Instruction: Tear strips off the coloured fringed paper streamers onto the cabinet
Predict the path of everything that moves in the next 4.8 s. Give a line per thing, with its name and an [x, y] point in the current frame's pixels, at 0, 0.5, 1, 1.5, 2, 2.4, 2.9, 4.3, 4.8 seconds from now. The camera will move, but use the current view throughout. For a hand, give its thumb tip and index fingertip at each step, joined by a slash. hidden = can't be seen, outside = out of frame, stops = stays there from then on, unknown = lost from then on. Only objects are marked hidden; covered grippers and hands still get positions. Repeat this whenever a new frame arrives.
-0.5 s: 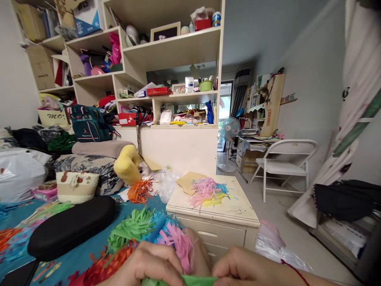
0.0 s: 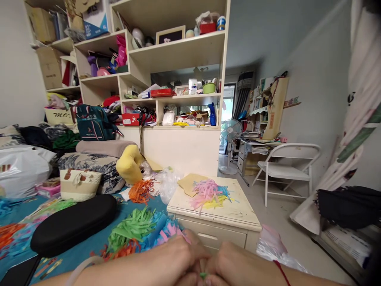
green fringed paper sheet: [204, 276] [204, 264] [205, 273] outside [209, 285] [212, 278] [209, 272] hidden hidden
right hand: [212, 280]/outside [216, 267]/[206, 279] outside outside outside outside [211, 275]/outside unknown

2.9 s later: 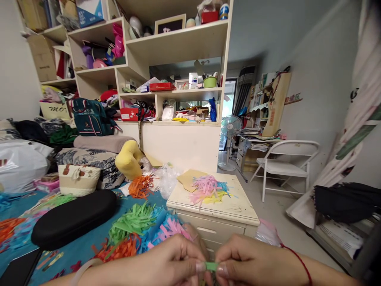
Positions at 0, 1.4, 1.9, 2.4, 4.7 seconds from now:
green fringed paper sheet: [211, 267] hidden hidden hidden [203, 172]

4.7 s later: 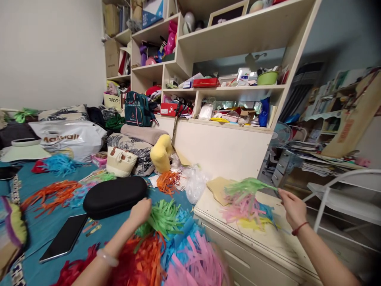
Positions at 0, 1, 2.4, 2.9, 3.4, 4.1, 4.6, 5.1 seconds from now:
stack of green fringed paper: [161, 218] [157, 216] [154, 208] [163, 221] [165, 223] [167, 224] stops
left hand: [160, 204]/[160, 201] [151, 201]/[148, 199] [155, 183]/[153, 180] [166, 194]/[163, 189] [169, 203]/[166, 204] [171, 205]/[173, 209] [174, 209]/[174, 210] [175, 210]/[175, 211]
right hand: [278, 186]/[276, 189] [182, 204]/[172, 200] [175, 206]/[169, 205] [163, 199]/[168, 194] [168, 206]/[168, 208] [170, 209]/[173, 207] [171, 211]/[174, 212] [171, 212]/[175, 212]

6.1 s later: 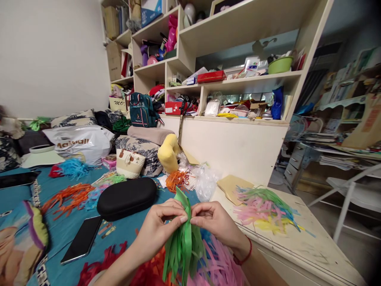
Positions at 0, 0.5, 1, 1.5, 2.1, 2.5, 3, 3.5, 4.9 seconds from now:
stack of green fringed paper: [184, 236] [185, 236] [189, 240] [186, 239] [187, 236] [191, 236] [196, 222] [201, 224] [161, 218]
left hand: [190, 215]/[193, 225] [184, 216]/[183, 220] [179, 209]/[176, 217] [178, 213]/[179, 219] [174, 211]/[188, 203] [179, 211]/[189, 207] [175, 198]/[179, 196] [192, 219]/[196, 217] [173, 189]/[173, 184]
right hand: [188, 221]/[191, 222] [187, 217]/[184, 218] [197, 202]/[194, 193] [191, 205]/[180, 190] [190, 205]/[184, 206] [183, 200]/[184, 206] [202, 188]/[201, 189] [195, 190]/[195, 191] [208, 173]/[208, 170]

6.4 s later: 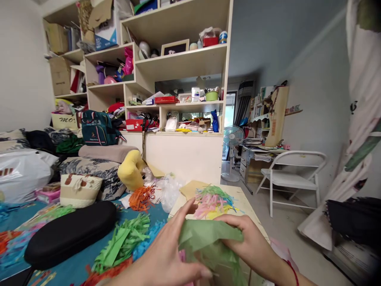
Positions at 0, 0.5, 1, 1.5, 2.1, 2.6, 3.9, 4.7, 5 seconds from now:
green fringed paper sheet: [211, 245] [218, 272] outside outside outside [226, 281] outside [234, 272] [215, 262]
left hand: [197, 251]/[192, 200] [182, 254]/[195, 234] outside/[217, 249] outside [218, 283]/outside outside/[209, 237] outside/[218, 247] [220, 245]/[194, 261] [209, 236]/[190, 254]
right hand: [218, 235]/[209, 234] [242, 258]/[232, 258] outside [248, 274]/outside outside/[227, 277] [241, 265]/[222, 265] [251, 278]/outside [257, 246]/[252, 254] [266, 221]/[259, 213]

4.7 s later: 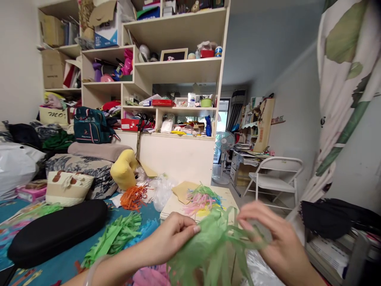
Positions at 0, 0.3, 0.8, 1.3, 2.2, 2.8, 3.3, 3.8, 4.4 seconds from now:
green fringed paper sheet: [214, 244] [200, 240] [199, 268] [200, 266] [208, 272] [202, 271] [210, 269] [203, 270] [208, 278]
left hand: [205, 225]/[184, 239] [197, 221]/[181, 235] [193, 250]/[177, 260] [189, 255]/[176, 262] [193, 262]/[197, 265] [185, 268]/[178, 284] [208, 272]/outside [200, 265]/outside [186, 273]/outside
right hand: [232, 225]/[229, 231] [242, 208]/[238, 203] [213, 248]/[214, 253] unknown

